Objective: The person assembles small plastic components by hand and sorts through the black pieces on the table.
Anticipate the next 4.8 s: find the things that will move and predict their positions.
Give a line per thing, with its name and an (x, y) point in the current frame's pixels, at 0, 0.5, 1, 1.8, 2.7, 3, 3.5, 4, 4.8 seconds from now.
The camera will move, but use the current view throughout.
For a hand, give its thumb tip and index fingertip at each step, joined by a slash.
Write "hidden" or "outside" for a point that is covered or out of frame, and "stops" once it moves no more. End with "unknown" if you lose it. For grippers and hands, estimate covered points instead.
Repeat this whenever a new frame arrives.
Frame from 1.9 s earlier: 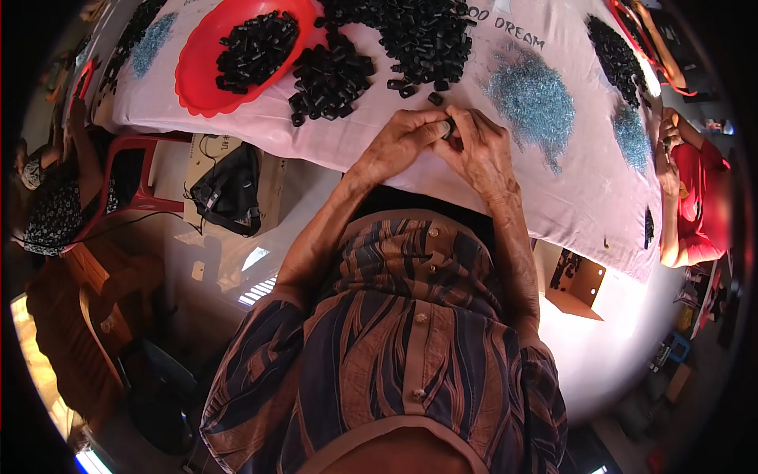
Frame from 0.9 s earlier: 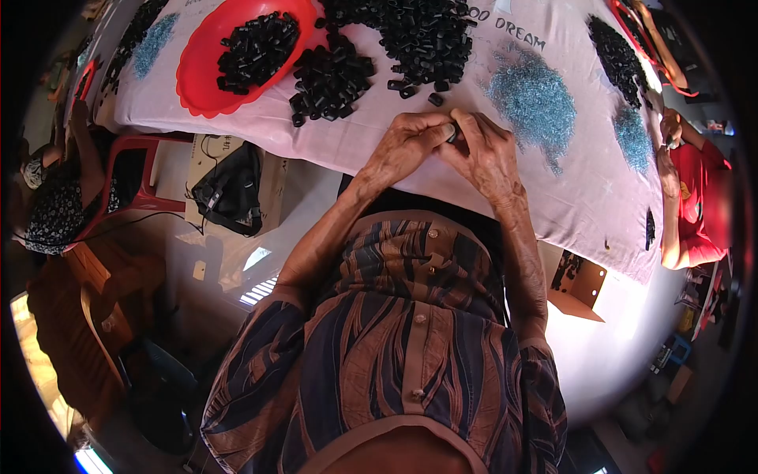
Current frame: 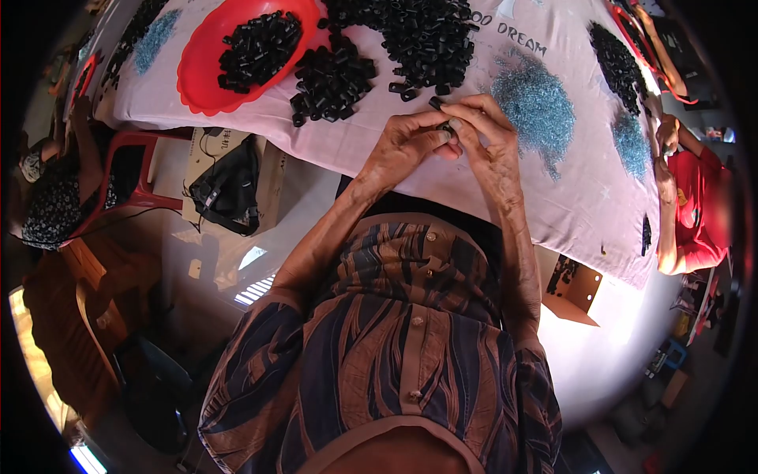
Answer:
left hand: (446, 134)/(460, 129) (449, 133)/(450, 121) (450, 133)/(448, 123) (444, 127)/(443, 119) (448, 126)/(450, 121) (446, 124)/(450, 121) (439, 123)/(444, 117) (446, 128)/(453, 126) (444, 140)/(453, 132)
right hand: (457, 122)/(445, 108) (462, 122)/(459, 110) (464, 123)/(459, 111) (462, 127)/(453, 111) (470, 125)/(460, 112) (466, 131)/(457, 112) (442, 143)/(462, 103) (439, 139)/(454, 110) (443, 139)/(465, 132)

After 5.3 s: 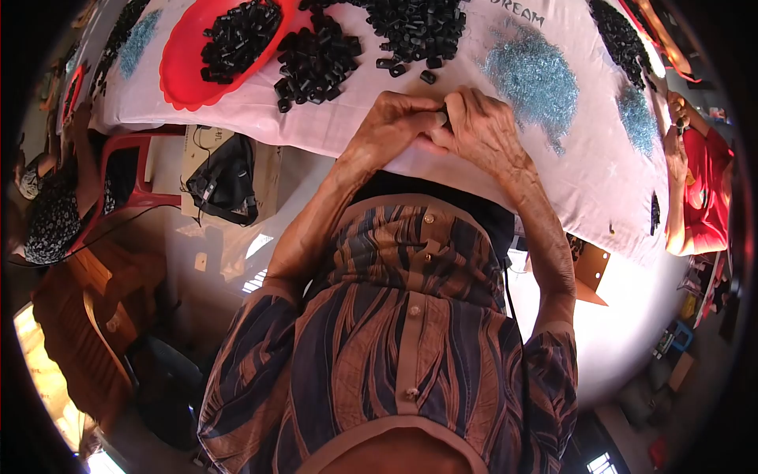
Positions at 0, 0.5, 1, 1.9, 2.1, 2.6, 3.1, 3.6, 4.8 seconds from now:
left hand: (438, 118)/(449, 123) (437, 122)/(447, 129) (434, 120)/(445, 125) (440, 110)/(449, 103) (440, 107)/(449, 104) (441, 110)/(458, 117) (440, 109)/(449, 104) (440, 103)/(450, 105) (439, 115)/(444, 105)
right hand: (423, 130)/(459, 113) (430, 127)/(460, 116) (431, 126)/(460, 114) (441, 119)/(458, 95) (443, 116)/(458, 94) (431, 133)/(440, 84) (433, 124)/(443, 87) (427, 127)/(445, 94) (435, 122)/(442, 97)

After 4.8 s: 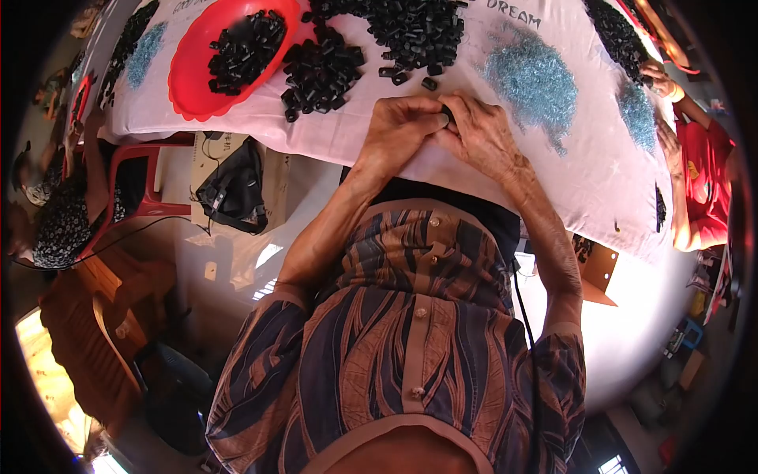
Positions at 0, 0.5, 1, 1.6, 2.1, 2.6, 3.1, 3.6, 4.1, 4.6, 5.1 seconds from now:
left hand: (441, 120)/(445, 110) (436, 115)/(442, 106) (435, 116)/(439, 109) (434, 110)/(435, 103) (430, 108)/(437, 107) (435, 109)/(438, 105) (434, 99)/(441, 104) (434, 105)/(437, 102) (436, 107)/(436, 103) stops

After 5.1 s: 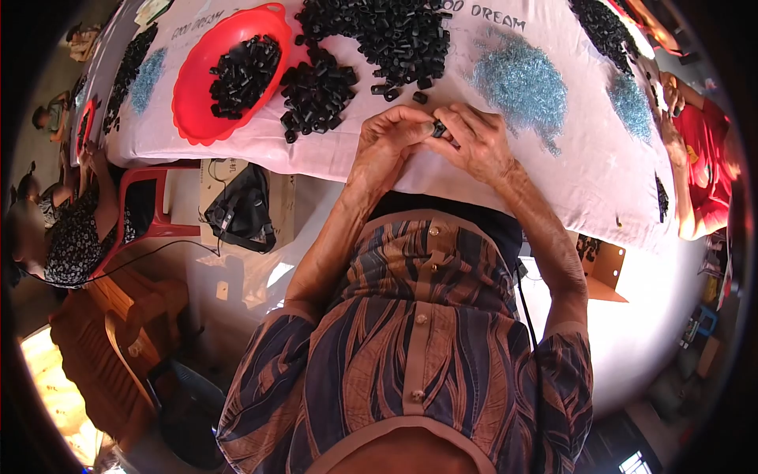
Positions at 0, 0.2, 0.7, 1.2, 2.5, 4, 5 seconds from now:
small black plastic shell with blue insert: (438, 129) (440, 126) (417, 107) (426, 111) hidden hidden hidden
left hand: (424, 125)/(427, 119) (423, 123)/(427, 119) (403, 110)/(407, 104) (415, 119)/(412, 107) (296, 104)/(298, 98) (379, 101)/(392, 84) (403, 102)/(411, 91)
right hand: (430, 139)/(439, 114) (427, 137)/(439, 109) (425, 129)/(436, 104) (426, 128)/(429, 96) (439, 110)/(439, 99) (451, 103)/(454, 95) (448, 108)/(451, 97)

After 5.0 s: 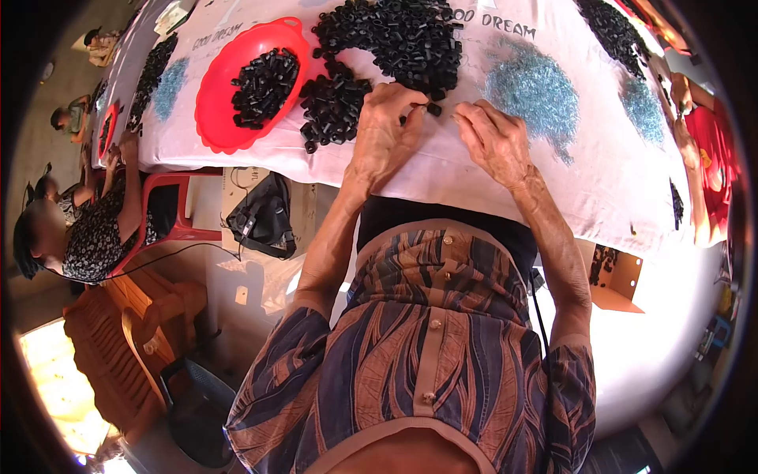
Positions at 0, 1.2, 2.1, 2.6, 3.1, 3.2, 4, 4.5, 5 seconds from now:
small black plastic shell: (434, 109) (443, 128) (435, 120) (446, 122) (451, 119) (451, 120) (446, 121) (431, 121) (435, 123)
left hand: (417, 114)/(424, 103) (429, 122)/(438, 105) (434, 131)/(431, 116) (443, 131)/(438, 118) (448, 129)/(445, 118) (448, 128)/(445, 117) (447, 131)/(441, 121) (426, 130)/(427, 118) (427, 133)/(427, 119)
right hand: (460, 119)/(462, 109) (472, 112)/(469, 103) (454, 133)/(454, 124) (463, 114)/(460, 102) (462, 116)/(456, 106) (463, 115)/(457, 106) (464, 110)/(464, 104) (521, 94)/(518, 81) (503, 117)/(489, 95)

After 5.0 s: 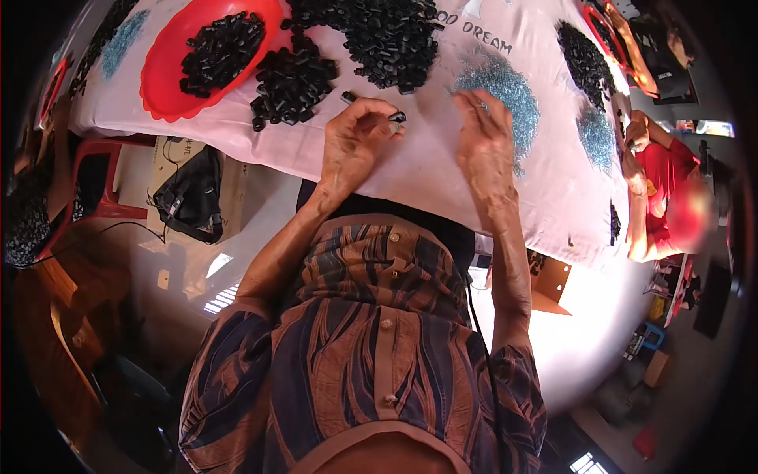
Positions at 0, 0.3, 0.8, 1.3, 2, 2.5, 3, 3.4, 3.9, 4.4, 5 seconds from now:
right hand: (470, 124)/(461, 101) (441, 145)/(432, 119) (465, 134)/(455, 114) (455, 123)/(442, 91) (466, 156)/(454, 119) (416, 167)/(424, 137) (433, 164)/(441, 137) (421, 187)/(427, 157) (418, 185)/(426, 150) (420, 189)/(431, 156) (423, 183)/(439, 149)

